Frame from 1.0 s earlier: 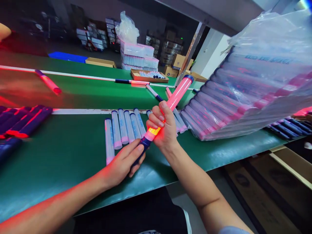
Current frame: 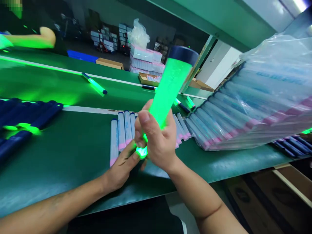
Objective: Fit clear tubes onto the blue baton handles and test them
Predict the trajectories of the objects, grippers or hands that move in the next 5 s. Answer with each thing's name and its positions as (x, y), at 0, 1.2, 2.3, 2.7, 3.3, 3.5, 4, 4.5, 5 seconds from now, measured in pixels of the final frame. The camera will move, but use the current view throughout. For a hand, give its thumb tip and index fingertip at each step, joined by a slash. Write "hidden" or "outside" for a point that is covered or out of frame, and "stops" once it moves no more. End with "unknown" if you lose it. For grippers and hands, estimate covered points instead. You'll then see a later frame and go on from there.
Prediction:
blue baton handle: (136, 162) (182, 97) stops
clear baton tube: (165, 98) (173, 82) stops
blue baton handle: hidden hidden (152, 151) (149, 151) (152, 155) (150, 152) (162, 155) (124, 85) (138, 84)
clear baton tube: hidden (157, 122) (187, 115) (184, 116) (195, 118) (170, 107) (206, 93) (125, 73) (143, 76)
clear baton tube: hidden hidden hidden hidden hidden hidden (199, 117) (178, 117) (179, 111)
left hand: (136, 152)/(149, 147) (68, 116)/(62, 110) (156, 153)/(157, 152) (155, 154)/(157, 146) (157, 157)/(159, 148) (150, 150)/(156, 146) (147, 139)/(150, 140) (127, 97)/(124, 95) (52, 109)/(51, 109)
right hand: (143, 111)/(146, 117) (159, 126)/(160, 123) (185, 109)/(182, 112) (181, 110)/(179, 121) (199, 106)/(187, 106) (178, 110)/(168, 105) (166, 104)/(160, 94) (180, 123)/(179, 120) (179, 119)/(183, 112)

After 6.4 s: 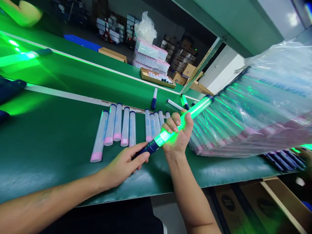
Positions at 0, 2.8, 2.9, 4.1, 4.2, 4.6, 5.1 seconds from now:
blue baton handle: (145, 151) (122, 77) stops
clear baton tube: (184, 121) (121, 89) stops
blue baton handle: hidden (90, 74) (91, 80) (134, 142) (132, 141) (136, 141) (136, 143)
clear baton tube: hidden (176, 119) (179, 119) (168, 107) (167, 106) (171, 110) (175, 109)
left hand: (150, 153)/(154, 150) (93, 77)/(89, 75) (90, 81)/(86, 82) (138, 140)/(137, 147) (137, 139)/(136, 146) (141, 141)/(145, 140) (141, 142)/(145, 145)
right hand: (188, 112)/(184, 113) (172, 125)/(175, 126) (172, 124)/(176, 125) (171, 92)/(166, 97) (167, 96)/(163, 99) (172, 101)/(167, 103) (167, 104)/(163, 107)

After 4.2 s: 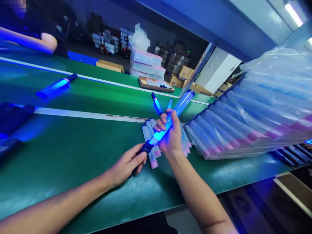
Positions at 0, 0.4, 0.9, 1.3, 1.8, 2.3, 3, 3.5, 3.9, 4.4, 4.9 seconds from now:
blue baton handle: (142, 155) (145, 154) (146, 156) (143, 154) (143, 146) (122, 112) stops
clear baton tube: (172, 117) (177, 120) (183, 119) (172, 119) (161, 116) (136, 102) stops
blue baton handle: hidden hidden hidden hidden hidden outside (150, 153) (149, 162) (147, 163) (148, 166) (144, 167)
clear baton tube: hidden hidden hidden hidden hidden hidden (188, 124) (187, 132) (183, 136) (181, 138) (181, 139)
left hand: (147, 153)/(147, 159) (152, 155)/(154, 152) (152, 156)/(155, 158) (151, 156)/(155, 147) (159, 141)/(160, 145) (19, 153)/(22, 145) (151, 153)/(152, 140) (157, 162)/(156, 152) (155, 163)/(155, 152) (160, 170)/(155, 172) (157, 167)/(150, 167)
right hand: (173, 110)/(168, 112) (179, 114)/(174, 116) (174, 118)/(171, 121) (195, 94)/(181, 91) (173, 106)/(167, 101) unknown

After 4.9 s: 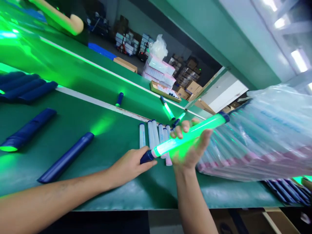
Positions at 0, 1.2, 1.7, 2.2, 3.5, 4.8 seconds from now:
blue baton handle: (146, 157) (166, 112) stops
clear baton tube: (190, 135) (162, 99) stops
blue baton handle: (119, 99) (151, 105) (155, 143) (156, 160) (147, 172) (113, 102)
clear baton tube: hidden (173, 133) (180, 129) (187, 134) (189, 142) (134, 96)
blue baton handle: hidden hidden hidden hidden (106, 46) (149, 80)
left hand: (156, 162)/(149, 161) (155, 108)/(152, 105) (157, 142)/(156, 137) (158, 163)/(160, 152) (162, 170)/(160, 166) (149, 84)/(148, 83)
right hand: (203, 123)/(191, 123) (180, 139)/(180, 131) (198, 123)/(194, 118) (202, 128)/(198, 120) (208, 130)/(198, 122) unknown

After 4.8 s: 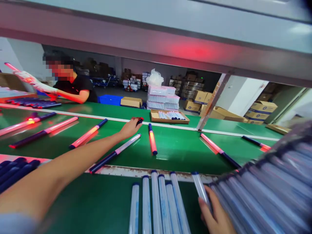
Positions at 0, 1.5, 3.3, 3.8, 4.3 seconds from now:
blue baton handle: (139, 122) hidden hidden (36, 227) (36, 227)
clear baton tube: hidden hidden outside (90, 166) (90, 166)
blue baton handle: hidden hidden hidden outside (41, 147)
left hand: (142, 125)/(142, 122) outside (115, 210)/(126, 206) (33, 143)/(33, 140) (73, 150)/(78, 151)

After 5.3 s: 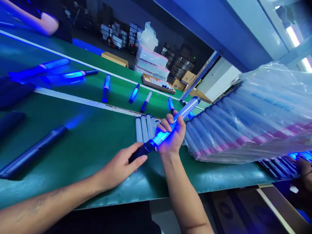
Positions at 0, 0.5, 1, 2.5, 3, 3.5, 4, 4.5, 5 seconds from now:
blue baton handle: (141, 152) (138, 155) (136, 156) (70, 80) stops
clear baton tube: (176, 121) (183, 121) (177, 128) (81, 69) stops
blue baton handle: hidden hidden hidden (79, 131) (138, 154) (138, 149) (137, 149) (128, 155) (120, 158)
clear baton tube: hidden hidden hidden (167, 131) (172, 122) (172, 118) (169, 119) (170, 119) (147, 115)
left hand: (147, 156)/(148, 151) (148, 157)/(149, 155) (144, 157)/(148, 148) (86, 136)/(91, 124) (145, 151)/(145, 156) (143, 150)/(141, 153) (141, 150)/(139, 153) (136, 156)/(144, 147) (127, 151)/(134, 149)
right hand: (180, 114)/(176, 113) (178, 118)/(174, 116) (191, 116)/(179, 109) (168, 121)/(166, 118) (182, 108)/(177, 107) (175, 106)/(172, 112) (165, 109)/(164, 119) (174, 104)/(166, 104) (135, 117)/(136, 108)

